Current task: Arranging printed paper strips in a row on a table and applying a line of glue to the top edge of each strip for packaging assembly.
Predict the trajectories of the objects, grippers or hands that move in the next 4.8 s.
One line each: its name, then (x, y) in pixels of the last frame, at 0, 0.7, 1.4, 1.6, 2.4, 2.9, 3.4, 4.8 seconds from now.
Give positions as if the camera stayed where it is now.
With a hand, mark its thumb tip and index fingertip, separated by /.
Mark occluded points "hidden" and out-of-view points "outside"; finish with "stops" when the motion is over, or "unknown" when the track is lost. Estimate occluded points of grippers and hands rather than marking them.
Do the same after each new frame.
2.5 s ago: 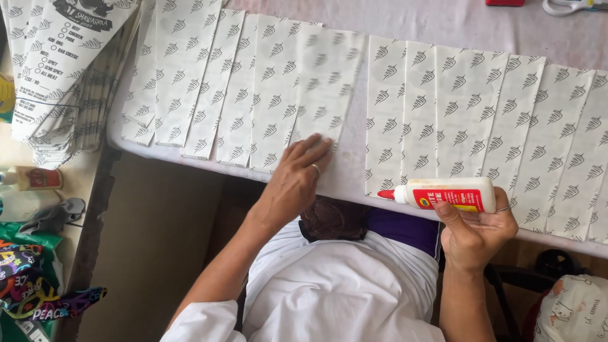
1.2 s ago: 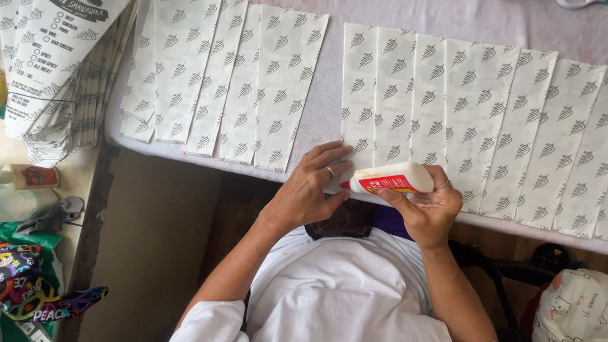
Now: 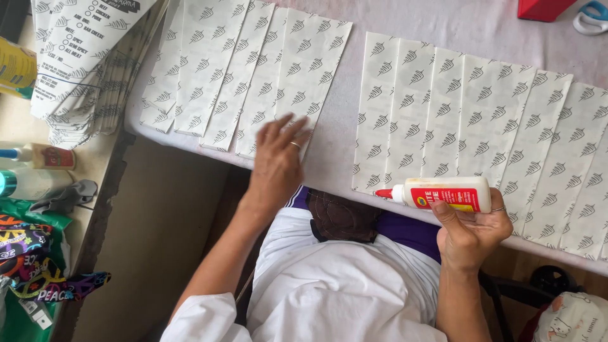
white glue bottle with red cap: (442, 195) (434, 187) (366, 169) (401, 177) (414, 182) (417, 180) (389, 165) (349, 163)
printed white paper strip: (309, 87) (361, 100) stops
printed white paper strip: (261, 85) (261, 85) (261, 85) (261, 85) (261, 85) (307, 83) (306, 89) (302, 89)
left hand: (294, 145)/(308, 140) (338, 158)/(345, 146) (325, 185)/(335, 159) (325, 179)/(333, 158) (307, 161)/(322, 151) (295, 162)/(319, 132) (298, 158)/(301, 150) (272, 165)/(298, 146)
right hand: (435, 201)/(461, 196) (429, 191)/(454, 185) (358, 180)/(380, 164) (394, 190)/(419, 174) (410, 189)/(435, 182) (411, 187)/(437, 180) (384, 171)/(408, 163) (343, 176)/(365, 155)

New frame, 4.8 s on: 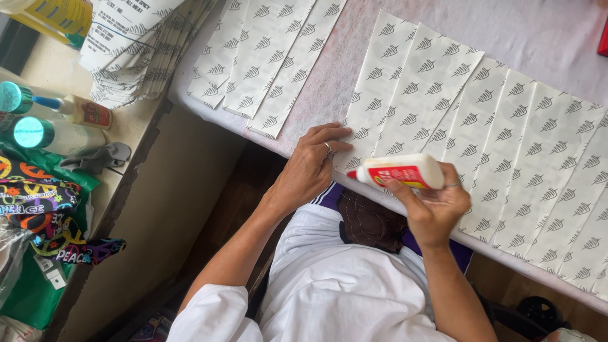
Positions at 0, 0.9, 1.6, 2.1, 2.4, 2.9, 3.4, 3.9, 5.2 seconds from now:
white glue bottle with red cap: (399, 173) (421, 174) (355, 147) (382, 155) (346, 145) (393, 156) (382, 149) (329, 129) (303, 121)
printed white paper strip: (297, 68) (340, 86) (336, 89) (334, 89) (333, 88) (324, 78) stops
printed white paper strip: (264, 49) (264, 49) (264, 49) (264, 49) (264, 49) (264, 49) (301, 60) (290, 63) (284, 60)
left hand: (321, 162)/(352, 148) (319, 143)/(335, 127) (293, 164)/(310, 137) (301, 156)/(308, 135) (292, 153)/(309, 136) (276, 136)/(297, 128) (277, 130)/(284, 117) (258, 141)/(274, 124) (249, 139)/(273, 119)
right hand: (390, 186)/(418, 169) (414, 182)/(442, 176) (347, 159)/(370, 142) (372, 167)/(398, 150) (339, 157)/(360, 140) (386, 166)/(413, 151) (375, 158)/(400, 143) (318, 142)/(342, 122) (295, 134)/(316, 114)

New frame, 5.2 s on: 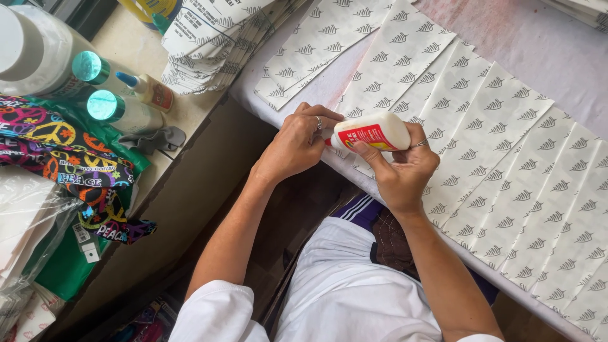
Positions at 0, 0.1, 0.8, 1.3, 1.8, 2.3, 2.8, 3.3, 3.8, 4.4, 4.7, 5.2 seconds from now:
white glue bottle with red cap: (371, 134) (376, 139) (406, 137) (419, 145) (403, 134) (357, 116) (357, 114) (337, 102) (368, 109) (306, 76) (296, 70) (307, 80)
printed white paper strip: (326, 40) (326, 40) (326, 40) (330, 44) (337, 57) (336, 51) (328, 50) (329, 45) (290, 31) stops
printed white paper strip: (279, 91) (279, 91) (279, 91) (279, 91) (279, 91) (279, 91) (279, 91) (279, 91) (302, 53) (301, 40) (295, 34) (299, 43)
left hand: (314, 143)/(341, 127) (314, 142)/(340, 127) (307, 117)/(331, 107) (324, 111)/(326, 101) (303, 112)/(308, 106) (289, 134)/(309, 111) (293, 129)/(308, 108) (289, 122)/(309, 109) (263, 80)/(272, 75) (249, 104)/(271, 83) (252, 105)/(270, 84) (262, 99)/(267, 84)
right hand: (360, 145)/(385, 130) (365, 150)/(391, 134) (395, 146)/(425, 132) (410, 151)/(438, 137) (393, 141)/(423, 126) (342, 125)/(369, 110) (343, 125)/(368, 108) (324, 112)/(349, 98) (356, 116)/(385, 109) (293, 86)/(318, 68) (283, 82)/(307, 63) (294, 92)/(320, 74)

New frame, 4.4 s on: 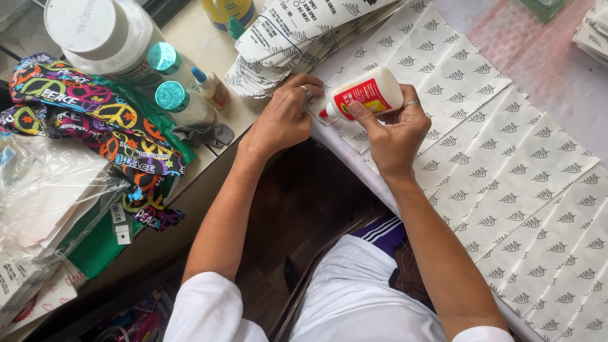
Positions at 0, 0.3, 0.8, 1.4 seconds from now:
left hand: (300, 114)/(324, 97) (303, 115)/(323, 98) (311, 111)/(319, 97) (303, 100)/(322, 96)

